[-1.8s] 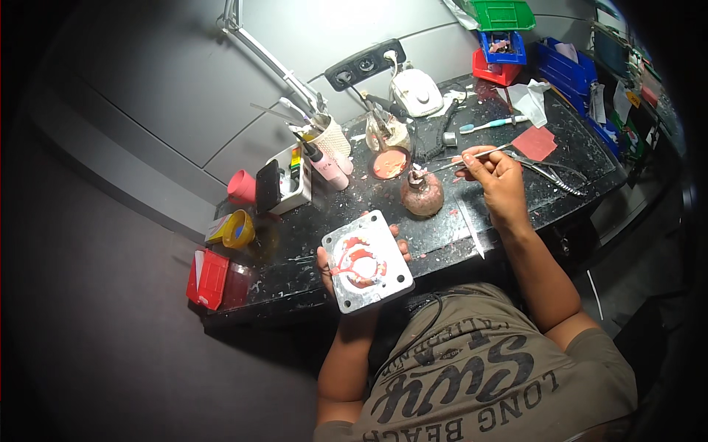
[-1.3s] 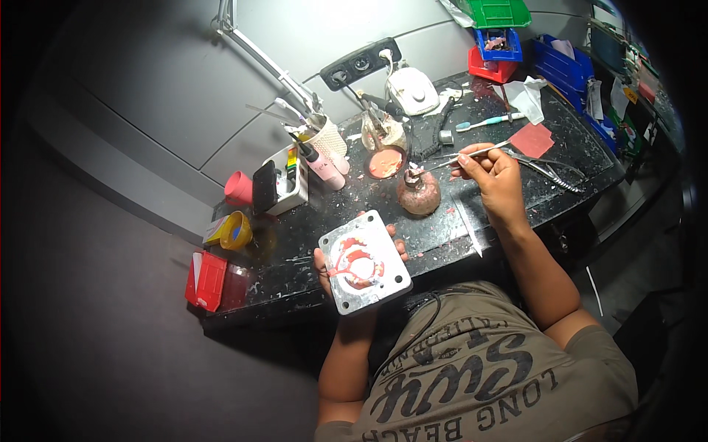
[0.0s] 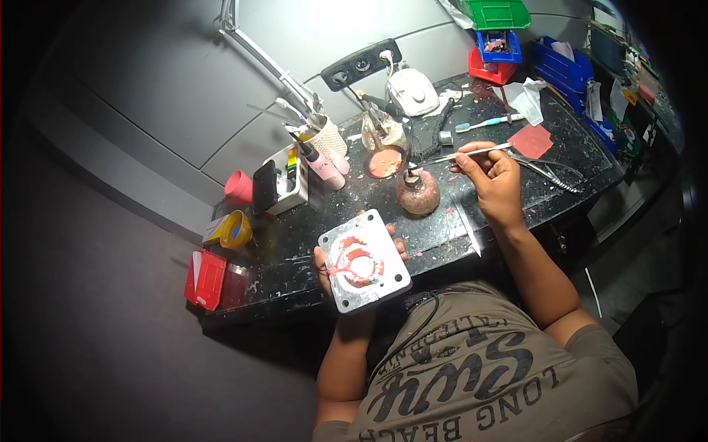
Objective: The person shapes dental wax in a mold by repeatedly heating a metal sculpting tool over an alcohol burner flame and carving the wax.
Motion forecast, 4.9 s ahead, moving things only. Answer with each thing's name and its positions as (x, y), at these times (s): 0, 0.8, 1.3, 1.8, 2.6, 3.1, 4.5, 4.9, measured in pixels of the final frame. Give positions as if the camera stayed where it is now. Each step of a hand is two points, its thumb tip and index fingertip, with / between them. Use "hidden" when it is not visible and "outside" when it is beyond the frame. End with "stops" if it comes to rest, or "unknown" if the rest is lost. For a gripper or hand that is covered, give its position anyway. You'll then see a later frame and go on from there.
square metal dental mold with pink wax: (364, 262) (377, 265) (384, 270) (385, 271) (382, 263) stops
thin metal sculpting tool: (466, 154) (423, 218) (426, 240) (427, 247) (390, 236) (388, 236) (426, 162) (432, 119)
left hand: (308, 245)/(362, 208) (325, 255)/(365, 209) (338, 254)/(379, 208) (336, 253)/(380, 207) (320, 235)/(374, 211) (323, 234)/(377, 211) stops
right hand: (459, 154)/(459, 147) (427, 215)/(424, 207) (414, 247)/(416, 237) (409, 253)/(410, 245) (383, 241)/(384, 231) (383, 239)/(385, 230) (412, 167)/(413, 162) (425, 117)/(427, 120)

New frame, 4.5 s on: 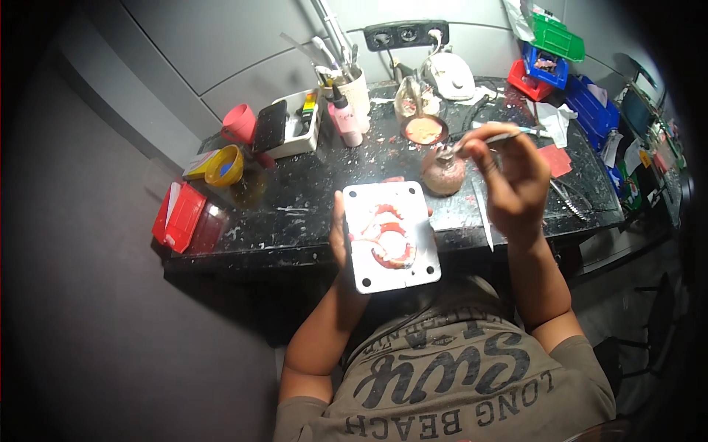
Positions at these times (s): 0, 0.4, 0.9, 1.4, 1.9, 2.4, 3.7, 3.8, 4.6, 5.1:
thin metal sculpting tool: (481, 143) (484, 106) (499, 119) (495, 108) (501, 116) (476, 153) (427, 187) (424, 186) (428, 183) (427, 181)
right hand: (466, 143)/(468, 138) (479, 103)/(478, 105) (495, 112)/(492, 114) (487, 106)/(483, 107) (499, 107)/(495, 107) (470, 150)/(467, 147) (415, 191)/(419, 182) (417, 184)/(423, 180) (420, 181)/(427, 176) (421, 179)/(426, 175)

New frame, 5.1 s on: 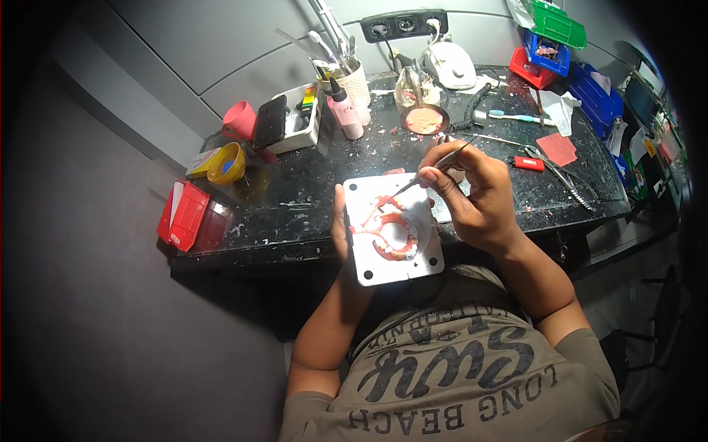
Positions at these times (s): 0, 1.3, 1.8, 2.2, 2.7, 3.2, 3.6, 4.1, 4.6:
thin metal sculpting tool: (427, 172) (427, 173) (424, 181) (425, 184) (495, 122) (494, 125) (497, 124) (499, 123) (503, 121)
right hand: (421, 171)/(426, 166) (420, 172)/(426, 167) (414, 181)/(420, 175) (416, 183)/(421, 176) (493, 115)/(490, 115) (495, 118)/(489, 116) (495, 117)/(490, 115) (498, 117)/(492, 114) (501, 115)/(496, 113)

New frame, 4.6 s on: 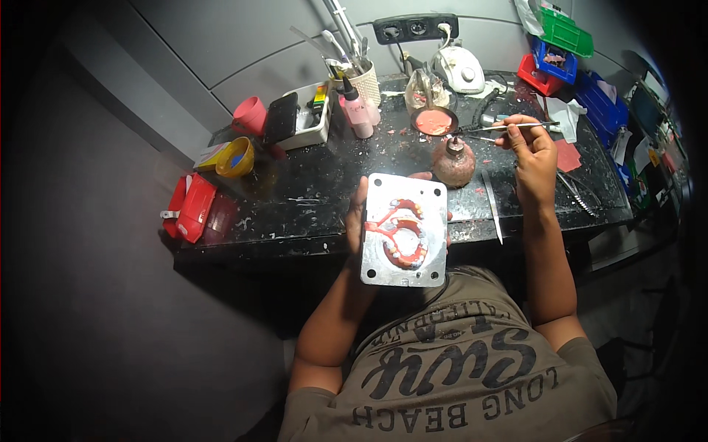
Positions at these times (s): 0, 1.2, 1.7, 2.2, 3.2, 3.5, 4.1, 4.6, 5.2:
thin metal sculpting tool: (510, 126) (498, 102) (458, 178) (446, 194) (446, 197) (443, 200) (464, 186) (514, 127) (513, 129)
left hand: (352, 173)/(429, 173) (359, 172)/(434, 176) (370, 172)/(434, 182) (369, 174)/(433, 183) (370, 171)/(438, 182) (363, 170)/(432, 177) stops
right hand: (508, 120)/(503, 117) (492, 96)/(488, 94) (453, 183)/(452, 176) (449, 193)/(445, 191) (454, 194)/(450, 190) (450, 198)/(444, 194) (463, 187)/(461, 179) (510, 125)/(507, 120) (510, 125)/(506, 122)

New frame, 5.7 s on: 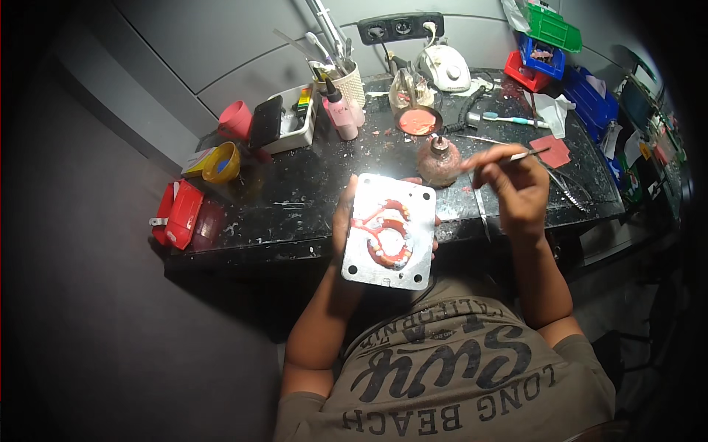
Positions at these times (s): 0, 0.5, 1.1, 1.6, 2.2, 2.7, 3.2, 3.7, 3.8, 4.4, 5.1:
thin metal sculpting tool: (494, 162) (449, 214) (447, 213) (452, 209) (505, 158) (497, 125) (498, 127) (443, 229) (438, 232) (441, 239) (446, 237)
right hand: (485, 164)/(480, 160) (444, 212)/(443, 211) (446, 209)/(442, 210) (450, 208)/(442, 203) (490, 160)/(486, 150) (495, 122)/(491, 117) (494, 123)/(491, 119) (440, 230)/(434, 219) (432, 238)/(429, 226) (434, 245)/(434, 232) (440, 239)/(439, 227)

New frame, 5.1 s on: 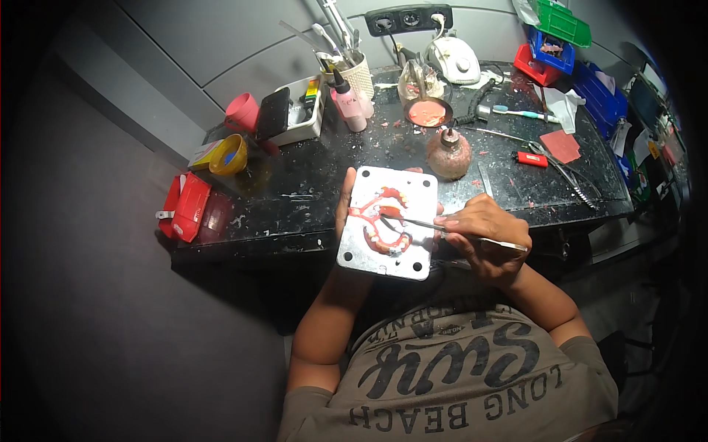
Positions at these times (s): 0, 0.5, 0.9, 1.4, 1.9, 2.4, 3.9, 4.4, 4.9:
thin metal sculpting tool: (454, 231) (455, 232) (448, 235) (505, 172) (508, 145) (508, 146) (447, 239) (441, 249) (439, 251)
left hand: (343, 166)/(418, 168) (342, 166)/(419, 167) (343, 166)/(420, 169) (340, 166)/(416, 163) (307, 187)/(370, 143) (306, 200)/(366, 143) (310, 190)/(372, 143) (311, 190)/(374, 143) (305, 191)/(371, 144)
right hand: (448, 233)/(447, 221) (447, 233)/(447, 220) (438, 240)/(440, 225) (497, 172)/(496, 157) (507, 146)/(502, 132) (506, 147)/(502, 134) (443, 244)/(439, 231) (439, 256)/(432, 245) (435, 260)/(427, 246)

